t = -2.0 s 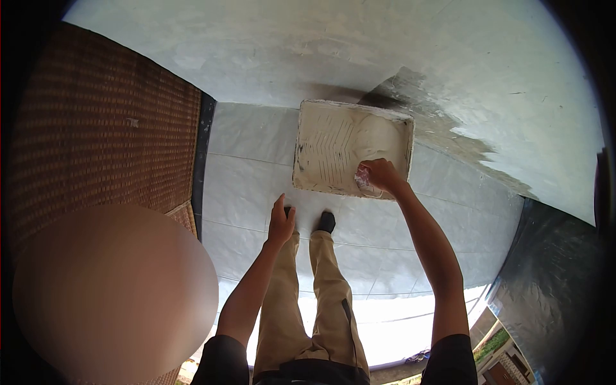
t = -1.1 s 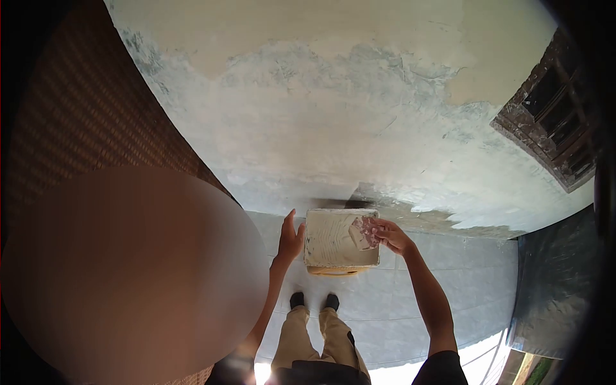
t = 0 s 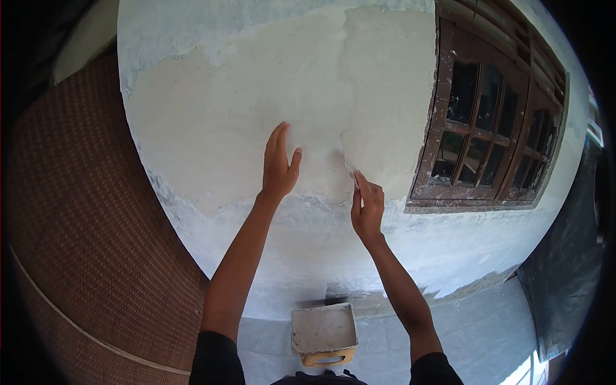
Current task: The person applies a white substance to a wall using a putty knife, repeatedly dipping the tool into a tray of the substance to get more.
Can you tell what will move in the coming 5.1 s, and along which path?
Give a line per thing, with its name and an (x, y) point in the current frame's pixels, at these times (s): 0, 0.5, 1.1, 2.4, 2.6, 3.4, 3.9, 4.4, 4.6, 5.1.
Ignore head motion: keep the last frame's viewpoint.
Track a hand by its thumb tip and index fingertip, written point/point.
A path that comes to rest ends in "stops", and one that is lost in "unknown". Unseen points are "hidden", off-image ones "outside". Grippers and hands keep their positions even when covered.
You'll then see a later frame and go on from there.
red plaster-smeared putty knife: (353, 173) (337, 177) (338, 182) (390, 158) (340, 176) (334, 181) (369, 157) (389, 163) (359, 169) (391, 174)
right hand: (356, 191)/(358, 173) (342, 193)/(338, 179) (344, 196)/(338, 183) (392, 160)/(402, 156) (350, 179)/(356, 167) (345, 185)/(351, 173) (373, 161)/(384, 154) (392, 166)/(400, 162) (364, 172)/(374, 166) (394, 179)/(402, 178)

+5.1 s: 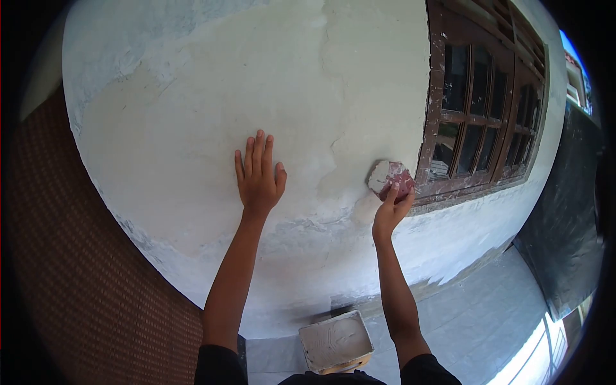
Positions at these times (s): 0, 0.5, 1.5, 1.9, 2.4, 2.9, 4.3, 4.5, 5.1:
red plaster-smeared putty knife: (391, 180) (361, 188) (375, 184) (390, 185) (341, 190) (397, 173) (345, 200) (412, 183) (405, 184)
right hand: (396, 186)/(403, 182) (366, 191)/(376, 182) (381, 186)/(388, 180) (392, 188)/(399, 183) (349, 194)/(355, 183) (402, 177)/(409, 174) (357, 203)/(364, 191) (415, 186)/(418, 184) (412, 188)/(415, 182)

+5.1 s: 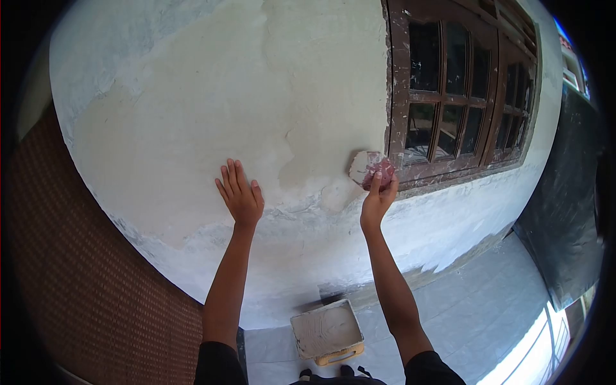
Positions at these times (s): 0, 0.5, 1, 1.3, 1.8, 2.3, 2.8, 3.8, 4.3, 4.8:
red plaster-smeared putty knife: (372, 169) (385, 181) (333, 262) (327, 306) (327, 337) (311, 348) (307, 348) (307, 349) (309, 352) (305, 347)
left hand: (252, 181)/(236, 162) (257, 208)/(246, 185) (258, 283)/(249, 267) (269, 324)/(264, 314) (295, 361)/(290, 355) (297, 362)/(294, 355) (296, 360)/(293, 354) (291, 363)/(289, 357) (289, 365)/(288, 360) (283, 359)/(282, 352)
right hand: (378, 173)/(383, 167) (392, 184)/(397, 178) (342, 260)/(341, 257) (334, 303)/(332, 300) (330, 334)/(331, 332) (313, 346)/(315, 342) (308, 347)/(310, 344) stops

